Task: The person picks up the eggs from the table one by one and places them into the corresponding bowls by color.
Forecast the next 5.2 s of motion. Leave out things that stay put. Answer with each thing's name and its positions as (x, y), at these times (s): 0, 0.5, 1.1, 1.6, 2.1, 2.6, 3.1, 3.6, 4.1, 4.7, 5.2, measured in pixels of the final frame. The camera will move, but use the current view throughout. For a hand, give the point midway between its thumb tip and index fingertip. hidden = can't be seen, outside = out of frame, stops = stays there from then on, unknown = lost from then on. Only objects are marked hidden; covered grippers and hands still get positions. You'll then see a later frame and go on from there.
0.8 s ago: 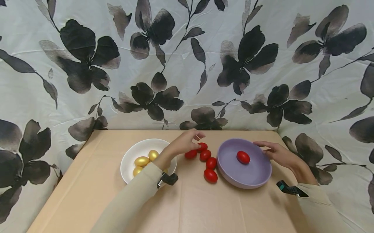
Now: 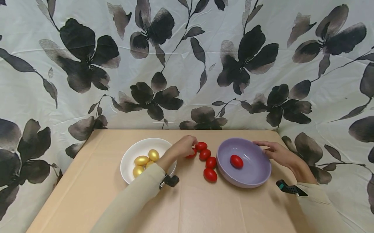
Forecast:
red egg: (191, 153) (192, 153) (193, 153) (193, 150) (194, 148) (195, 147) (197, 147) (203, 147) (210, 149) (221, 153) (227, 154)
left hand: (195, 150) (191, 153) (193, 154) (194, 152) (194, 149) (195, 148) (198, 148) (204, 148) (212, 150) (223, 154) (229, 155)

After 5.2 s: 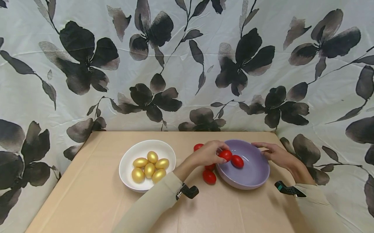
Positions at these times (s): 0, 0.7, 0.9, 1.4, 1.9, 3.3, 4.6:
red egg: (226, 155) (232, 160) (232, 162) (233, 164) (234, 166) (238, 168) (238, 168)
left hand: (227, 156) (233, 161) (234, 164) (235, 166) (236, 169) (225, 149) (204, 146)

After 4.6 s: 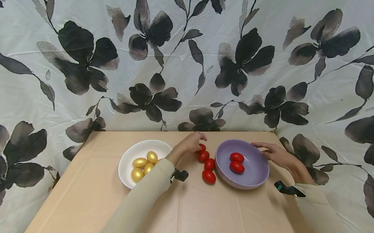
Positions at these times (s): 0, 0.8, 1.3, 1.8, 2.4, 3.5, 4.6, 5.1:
red egg: (201, 148) (201, 147) (198, 145) (200, 143) (202, 144) (212, 149) (225, 158) (230, 163)
left hand: (203, 145) (200, 148) (199, 148) (200, 143) (203, 144) (215, 151) (227, 159) (232, 165)

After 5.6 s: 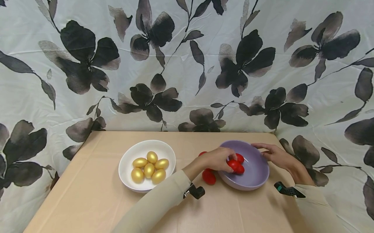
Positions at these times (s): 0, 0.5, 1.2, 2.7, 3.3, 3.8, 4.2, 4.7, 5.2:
red egg: (233, 165) (233, 166) (232, 171) (233, 175) stops
red egg: (203, 154) (203, 154) (203, 154) (203, 154) (205, 155) (204, 153) (205, 150) (205, 147) (207, 146)
left hand: (234, 167) (234, 167) (233, 171) (207, 150) (205, 155) (204, 156) (206, 152) (206, 148) (207, 147)

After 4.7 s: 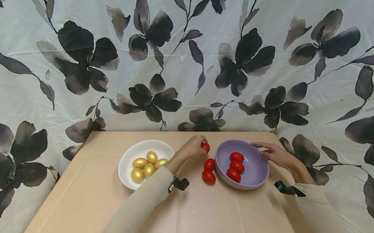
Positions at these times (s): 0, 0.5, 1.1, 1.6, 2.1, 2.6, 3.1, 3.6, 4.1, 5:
red egg: (205, 148) (207, 147) (212, 149) (218, 150) (221, 150) (223, 151) (225, 154) (227, 155) (231, 160) (233, 163)
left hand: (206, 148) (207, 147) (214, 149) (220, 150) (223, 150) (225, 152) (227, 155) (230, 156) (233, 161) (234, 164)

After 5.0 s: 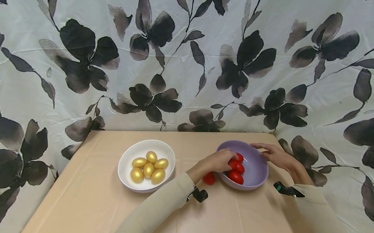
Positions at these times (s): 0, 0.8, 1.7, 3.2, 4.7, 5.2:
red egg: (210, 166) (210, 166) (210, 166) (207, 163) (208, 156) (209, 151)
left hand: (234, 165) (220, 151) (212, 155) (208, 163) (210, 157) (210, 151)

